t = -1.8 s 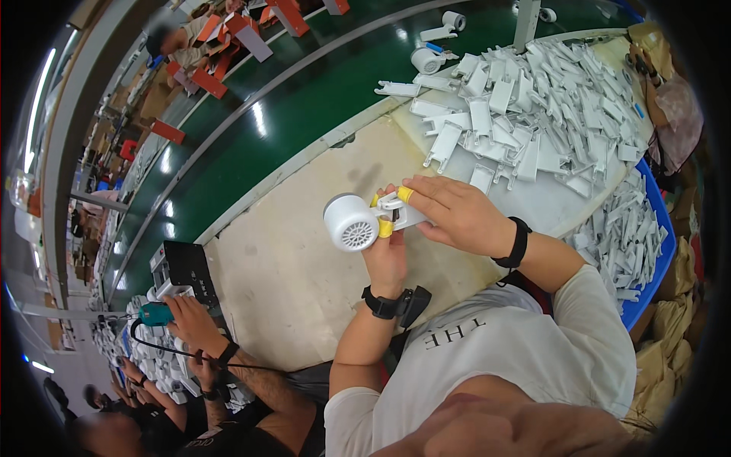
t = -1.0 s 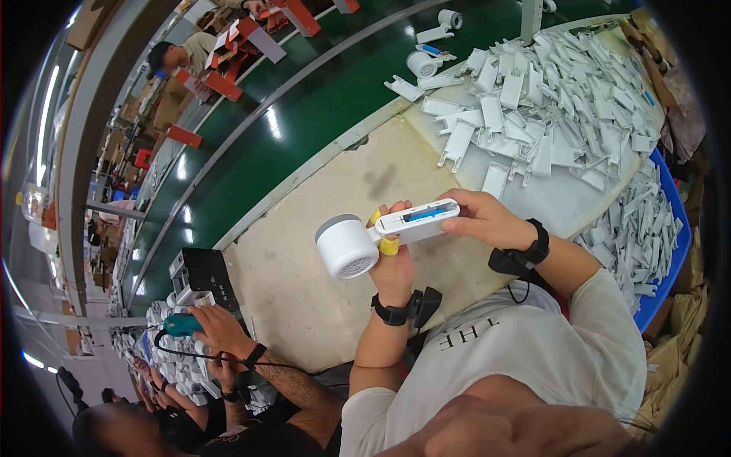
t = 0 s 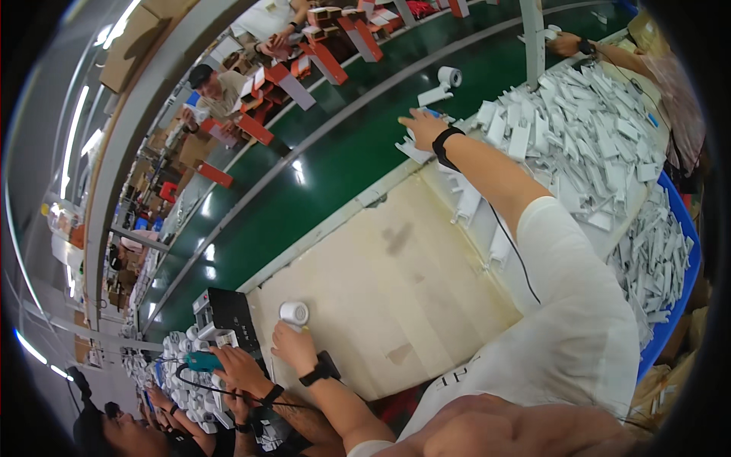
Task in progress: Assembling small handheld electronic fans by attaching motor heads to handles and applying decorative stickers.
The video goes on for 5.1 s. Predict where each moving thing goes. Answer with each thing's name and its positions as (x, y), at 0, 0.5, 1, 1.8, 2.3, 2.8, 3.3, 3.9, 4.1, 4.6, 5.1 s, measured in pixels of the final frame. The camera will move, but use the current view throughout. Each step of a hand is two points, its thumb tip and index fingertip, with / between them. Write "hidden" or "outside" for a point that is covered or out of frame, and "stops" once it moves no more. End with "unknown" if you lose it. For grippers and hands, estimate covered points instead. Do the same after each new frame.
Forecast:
white handheld fan with blue battery: (292, 320) (290, 337) (290, 337) hidden hidden hidden hidden hidden hidden hidden hidden
white plastic handle cover: (332, 337) (294, 353) (294, 353) hidden hidden hidden hidden hidden hidden hidden hidden
white handheld fan with blue battery: (429, 117) (392, 140) (404, 279) (418, 277) (410, 274) (347, 282) (349, 280) (340, 299) (334, 302) (302, 294) (294, 321)
white plastic handle cover: (412, 151) (412, 151) (412, 151) (412, 151) (412, 151) (403, 159) (394, 266) (385, 283) (380, 291) hidden hidden
white handheld fan with blue battery: (443, 85) (443, 85) (443, 85) (443, 85) (443, 85) (443, 85) (443, 85) (443, 85) (443, 85) (443, 85) (352, 141)
left hand: (292, 321)/(279, 315) (376, 254)/(339, 234) (388, 274)/(395, 262) (436, 285)/(428, 278) (439, 284)/(439, 282) (366, 276)/(376, 260) (368, 274)/(369, 259) (349, 291)/(345, 275) (343, 297)/(342, 277) (314, 308)/(299, 305) (314, 310)/(288, 304)
right hand: (417, 138)/(402, 121) (384, 123)/(383, 120) (454, 248)/(429, 219) (465, 258)/(427, 216) (444, 263)/(413, 240) (410, 165)/(392, 162) (397, 277)/(370, 251) (400, 287)/(401, 275) (393, 299)/(406, 289) (378, 216)/(374, 210) (373, 143)/(355, 132)

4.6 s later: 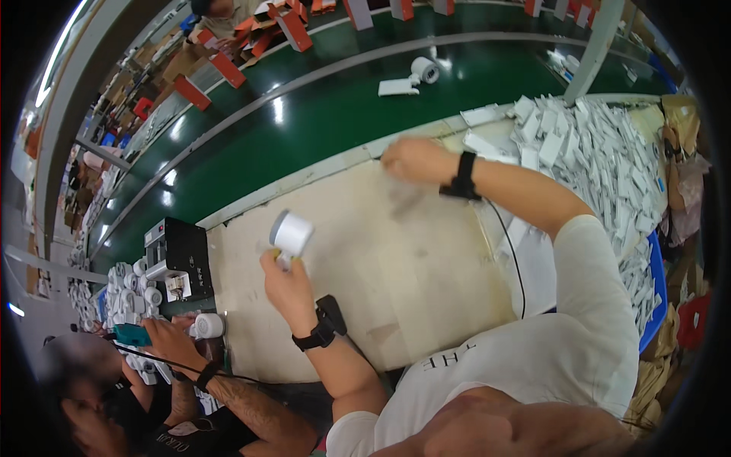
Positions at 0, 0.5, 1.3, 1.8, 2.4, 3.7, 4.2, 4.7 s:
white handheld fan with blue battery: (289, 240) (273, 270) (272, 276) (272, 276) (272, 276) hidden hidden hidden
white handheld fan with blue battery: (412, 78) (390, 83) (433, 270) (426, 257) (429, 262) (410, 258) stops
white plastic handle cover: hidden hidden hidden hidden hidden (513, 237) (503, 241) (428, 256)
left hand: (295, 258)/(277, 251) (293, 261)/(265, 248) (401, 231)/(411, 220) (410, 238)/(419, 228) (431, 257)/(421, 245) (379, 239)/(381, 224) (394, 240)/(394, 225) (391, 241)/(387, 220)
right hand: (392, 172)/(387, 164) (403, 96)/(387, 78) (451, 246)/(430, 193) (470, 220)/(459, 201) (476, 222)/(460, 212) (537, 205)/(526, 192) (517, 249)/(496, 232) (430, 269)/(418, 228)

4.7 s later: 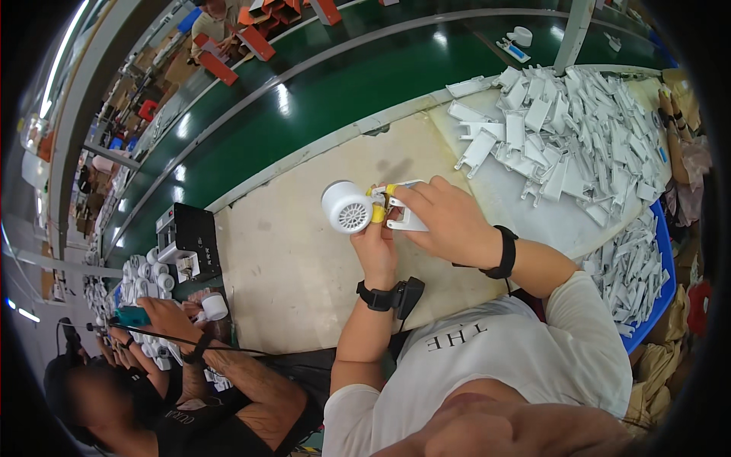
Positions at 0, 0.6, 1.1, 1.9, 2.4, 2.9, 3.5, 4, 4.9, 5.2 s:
white handheld fan with blue battery: (368, 206) (378, 210) (376, 215) (360, 226) (360, 226) (361, 222) (362, 218) (369, 217) (371, 213) (373, 211)
white plastic handle cover: (409, 217) (426, 200) (406, 218) (399, 223) (399, 234) (400, 224) (403, 239) (409, 243) (431, 216) (416, 215)
left hand: (378, 207)/(374, 189) (394, 214)/(380, 192) (392, 216)/(381, 201) (367, 225)/(362, 203) (365, 227)/(362, 205) (380, 225)/(373, 198) (380, 218)/(371, 196) (394, 219)/(375, 197) (392, 213)/(382, 196) (385, 211)/(377, 191)
right hand: (414, 232)/(397, 190) (417, 229)/(408, 179) (412, 224)/(389, 189) (423, 223)/(413, 203) (415, 241)/(420, 223) (409, 225)/(401, 207) (418, 237)/(402, 221) (422, 242)/(408, 224) (431, 245)/(412, 202) (433, 226)/(414, 190)

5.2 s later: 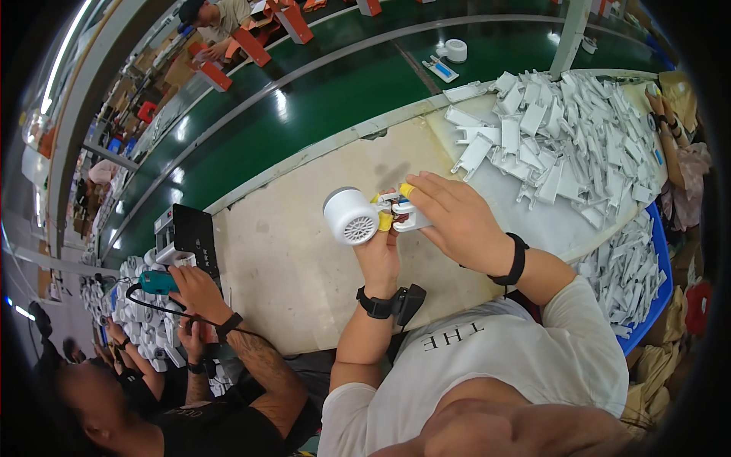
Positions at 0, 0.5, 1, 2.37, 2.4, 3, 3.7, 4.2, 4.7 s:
white handheld fan with blue battery: (371, 213) (373, 224) (364, 222) (358, 221) (358, 219) (375, 183) (339, 200) (264, 247) (267, 251)
white plastic handle cover: (413, 216) (402, 218) (402, 223) (400, 232) (399, 228) (404, 199) (375, 215) (322, 245) (279, 269)
white handheld fan with blue battery: (448, 58) (448, 58) (448, 58) (448, 58) (448, 58) (448, 58) (448, 58) (378, 82) (367, 98)
left hand: (382, 213)/(375, 193) (389, 220)/(378, 201) (369, 221)/(359, 201) (356, 219)/(352, 202) (358, 217)/(355, 201) (370, 213)/(375, 183) (344, 209)/(347, 191) (275, 262)/(262, 260) (314, 189)/(319, 175)
right hand: (430, 227)/(412, 191) (414, 223)/(396, 189) (413, 241)/(407, 195) (415, 236)/(423, 228) (415, 236)/(423, 227) (425, 199)/(410, 218) (385, 222)/(390, 223) (385, 77)/(379, 51) (389, 104)/(368, 74)

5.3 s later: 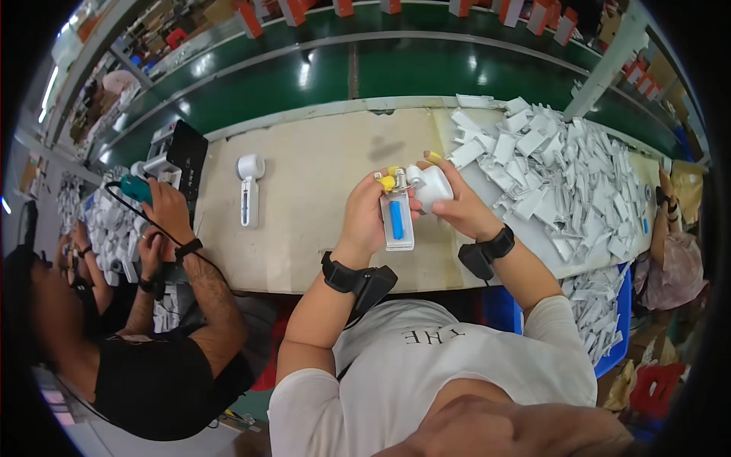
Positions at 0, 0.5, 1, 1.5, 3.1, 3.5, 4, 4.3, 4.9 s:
white handheld fan with blue battery: (416, 198) (432, 232) (456, 232) (446, 208) (365, 156) (371, 170) (353, 166) (348, 155) (338, 156)
white plastic handle cover: hidden hidden hidden hidden (399, 176) (394, 183) (378, 181) (371, 177) (370, 189)
left hand: (378, 177)/(400, 173) (405, 202)/(418, 193) (430, 236)/(435, 227) (430, 235)/(426, 216) (371, 169)/(376, 157) (386, 180)/(381, 168) (372, 177)/(367, 161) (356, 166)/(357, 155) (339, 164)/(344, 152)
right hand: (434, 205)/(423, 161) (454, 244)/(449, 202) (466, 234)/(482, 217) (457, 227)/(444, 185) (401, 188)/(394, 151) (390, 196)/(385, 151) (379, 183)/(374, 147) (374, 180)/(372, 143) (382, 200)/(398, 202)

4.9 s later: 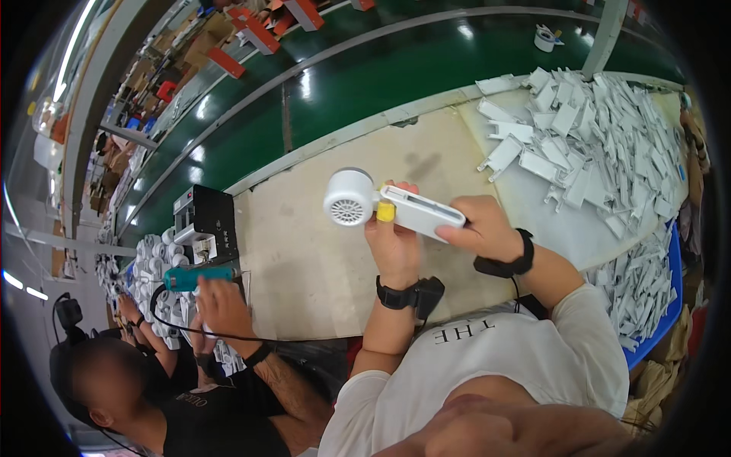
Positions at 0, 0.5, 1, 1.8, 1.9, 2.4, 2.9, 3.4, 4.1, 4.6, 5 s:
white handheld fan with blue battery: (384, 203) (390, 197) (404, 196) (288, 199) (277, 214) (287, 235) stops
white plastic handle cover: (423, 219) (417, 207) (417, 207) (344, 234) (335, 237) (293, 253) stops
white handheld fan with blue battery: (547, 39) (547, 39) (547, 39) (547, 39) (547, 39) (547, 39) (505, 30) (446, 146) (466, 209) (454, 233) (431, 217)
left hand: (384, 203)/(385, 184) (384, 193)/(390, 179) (395, 192)/(410, 184) (285, 217)/(268, 205) (275, 229)/(258, 217) (437, 189)/(423, 157) (449, 190)/(435, 159) (429, 170)/(378, 136) (433, 206)/(436, 183) (441, 200)/(437, 186) (432, 195)/(439, 184)
right hand: (439, 232)/(454, 227) (433, 219)/(444, 212) (429, 231)/(441, 216) (488, 228)/(479, 206) (498, 218)/(488, 197) (469, 60)/(460, 51) (501, 48)/(499, 28) (490, 70)/(451, 72) (519, 139)/(489, 150) (468, 215)/(462, 214) (473, 177)/(464, 166)

